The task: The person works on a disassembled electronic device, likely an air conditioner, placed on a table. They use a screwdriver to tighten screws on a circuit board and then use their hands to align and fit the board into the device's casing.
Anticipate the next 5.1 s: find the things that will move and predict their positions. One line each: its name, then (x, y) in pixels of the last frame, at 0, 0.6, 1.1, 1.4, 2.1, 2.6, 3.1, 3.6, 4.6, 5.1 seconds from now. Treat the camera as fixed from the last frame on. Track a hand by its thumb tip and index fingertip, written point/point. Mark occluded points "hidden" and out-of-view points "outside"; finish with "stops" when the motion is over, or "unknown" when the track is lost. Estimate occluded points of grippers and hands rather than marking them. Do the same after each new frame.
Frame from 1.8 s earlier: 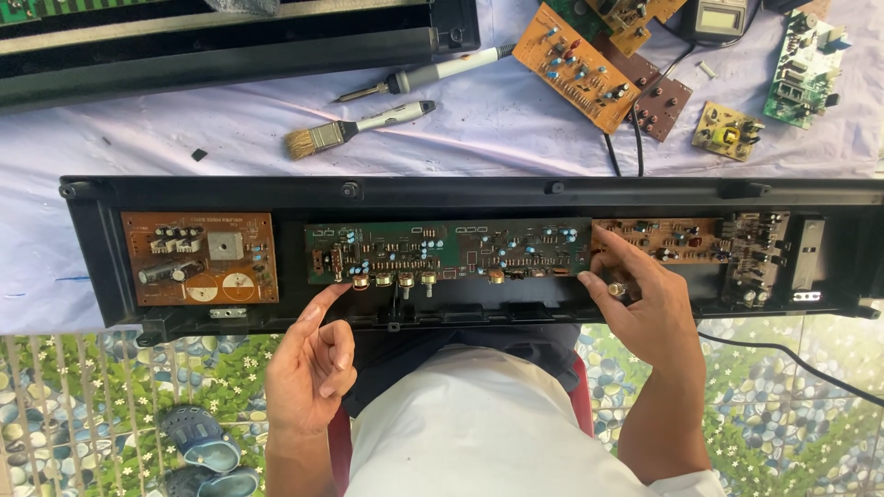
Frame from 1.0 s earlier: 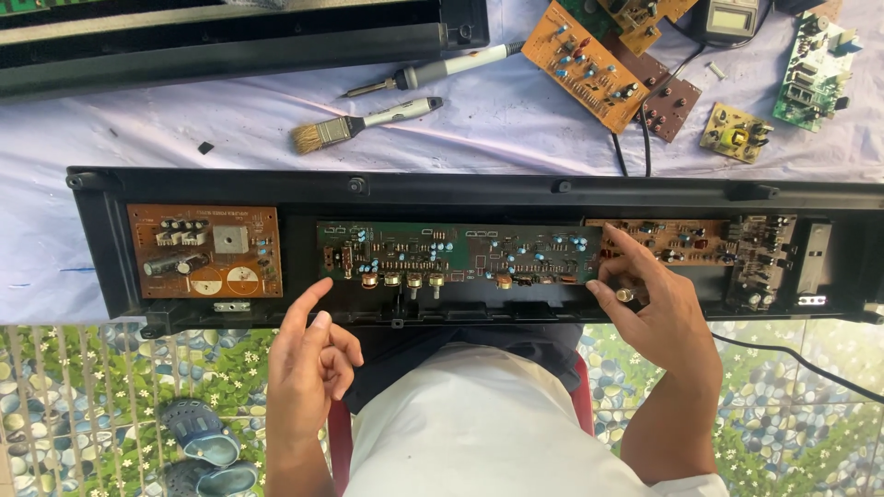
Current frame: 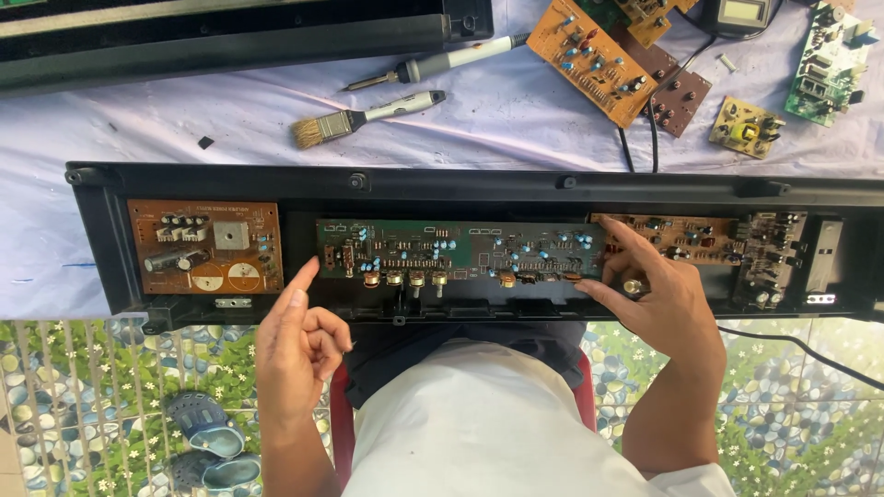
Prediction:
long green circuit board: (460, 250) (478, 250) (474, 252) (474, 254) (474, 251) (474, 250) (471, 242) (466, 237) (456, 237) (454, 237)
screwdriver with metal cap: (633, 287) (652, 285) (646, 283) (645, 280) (644, 282) (645, 283) (645, 273) (650, 266) (647, 280) (640, 282)
left hand: (296, 297)/(314, 259) (303, 291)/(333, 261) (303, 287)/(331, 257) (306, 288)/(333, 262) (308, 285)/(334, 258) (306, 286)/(333, 258) (308, 281)/(326, 246) (306, 280)/(319, 243) (300, 284)/(303, 242) (295, 291)/(298, 248)
right hand: (584, 287)/(607, 220) (599, 289)/(624, 216) (598, 289)/(619, 216) (600, 286)/(619, 215) (601, 286)/(625, 211) (600, 283)/(616, 219) (597, 276)/(614, 215) (591, 271)/(625, 213) (587, 276)/(619, 221) (585, 273)/(600, 247)

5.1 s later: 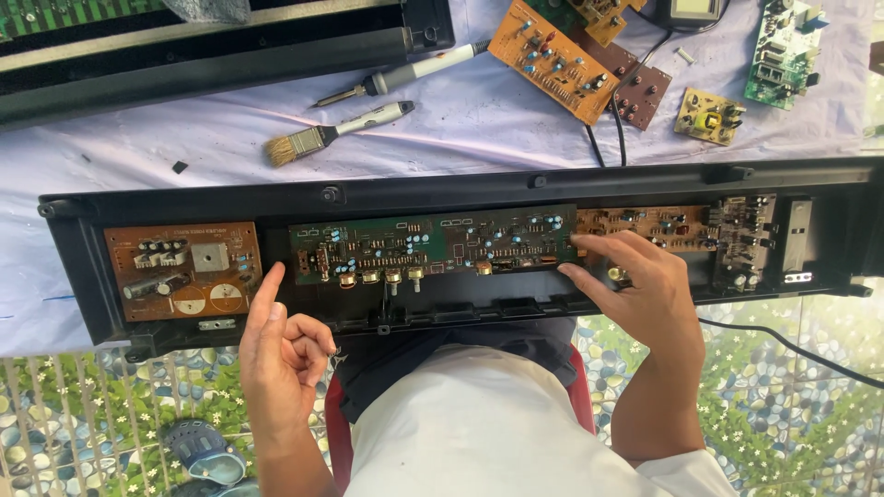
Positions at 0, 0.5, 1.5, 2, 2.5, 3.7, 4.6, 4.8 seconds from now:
long green circuit board: (434, 244) (434, 242) (434, 244) (432, 246) (427, 242) (415, 246) stops
screwdriver with metal cap: (616, 275) (610, 279) (599, 277) (607, 281) (652, 237) (582, 267) (579, 271) (612, 261)
left hand: (276, 308)/(279, 266) (282, 307)/(289, 265) (292, 300)/(286, 254) (290, 302)/(284, 253) (282, 301)/(279, 258) (291, 287)/(262, 252) (287, 293)/(265, 252) (287, 296)/(260, 250)
right hand: (563, 271)/(575, 243) (559, 271)/(569, 259) (552, 269)/(560, 261) (555, 277)/(566, 257) (603, 229)/(617, 194) (545, 268)/(562, 228) (544, 266)/(562, 226) (565, 264)/(586, 211)

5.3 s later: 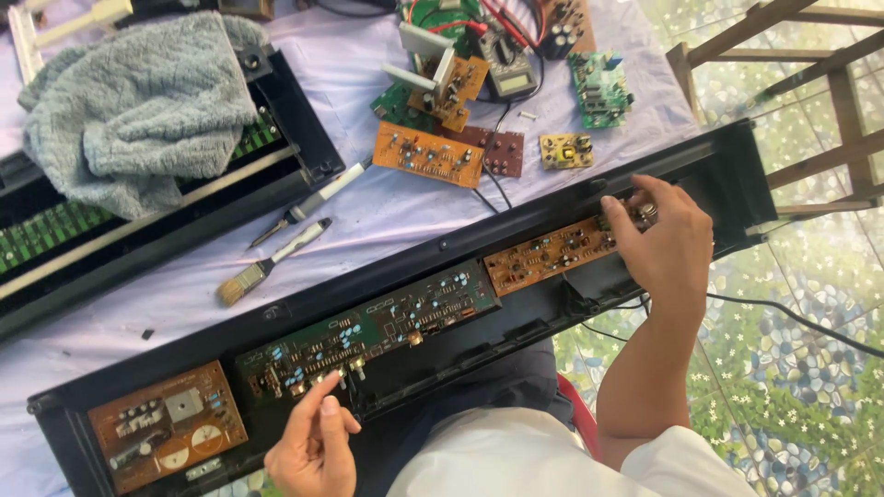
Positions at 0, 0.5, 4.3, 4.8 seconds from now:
small yellow circuit board: (566, 150) (566, 150) (580, 145) (560, 117)
screwdriver with metal cap: (645, 211) (614, 229) hidden hidden
left hand: (327, 399)/(333, 374) (361, 393)/(362, 370) unknown
right hand: (609, 201)/(632, 181) (588, 221)/(594, 223) (554, 160)/(559, 112) (548, 136)/(560, 90)

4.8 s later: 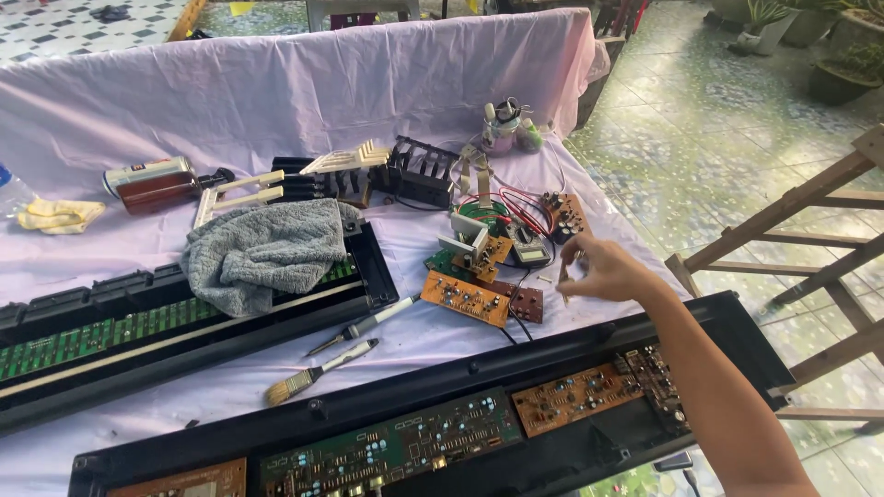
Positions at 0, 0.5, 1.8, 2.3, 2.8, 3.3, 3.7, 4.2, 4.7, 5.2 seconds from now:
small yellow circuit board: (566, 283) (562, 282) (574, 446) (550, 433) (547, 440) (551, 453) stops
screwdriver with metal cap: hidden (606, 264) (628, 441) (670, 452) (665, 439) (595, 450) (628, 397) stops
right hand: (557, 294)/(564, 263) (561, 271)/(565, 263) (583, 435)/(598, 423) (561, 416)/(583, 418) (554, 423)/(583, 429) (566, 479)/(575, 447) (608, 422)/(603, 390) (613, 418)/(599, 385) (619, 412)/(600, 387) (615, 408)/(600, 387)

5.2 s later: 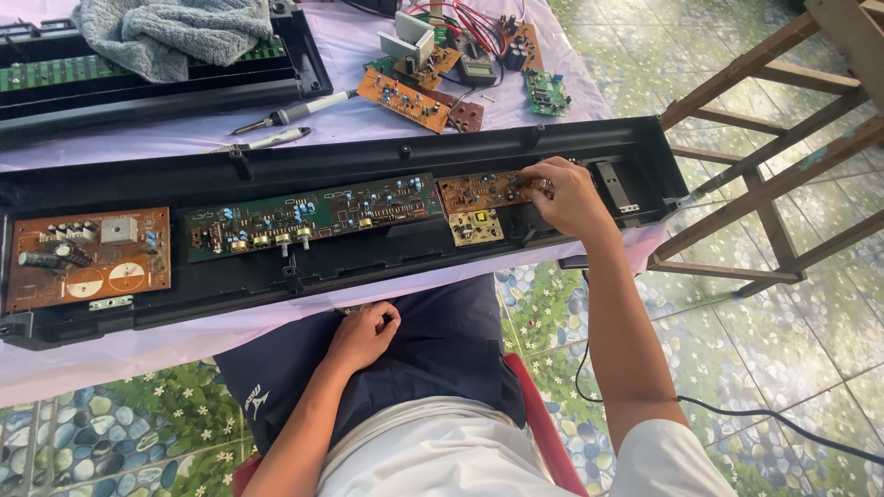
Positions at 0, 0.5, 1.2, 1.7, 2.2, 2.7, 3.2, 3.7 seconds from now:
screwdriver with metal cap: (543, 185) (566, 174) (548, 184) (546, 186) (547, 185) (546, 186) (546, 191) hidden
right hand: (532, 191)/(521, 172) (538, 189)/(538, 160) (517, 201)/(520, 171) (518, 201)/(520, 170) (517, 201)/(519, 172) (517, 202)/(520, 171) (511, 208)/(507, 181) (486, 226)/(479, 219)

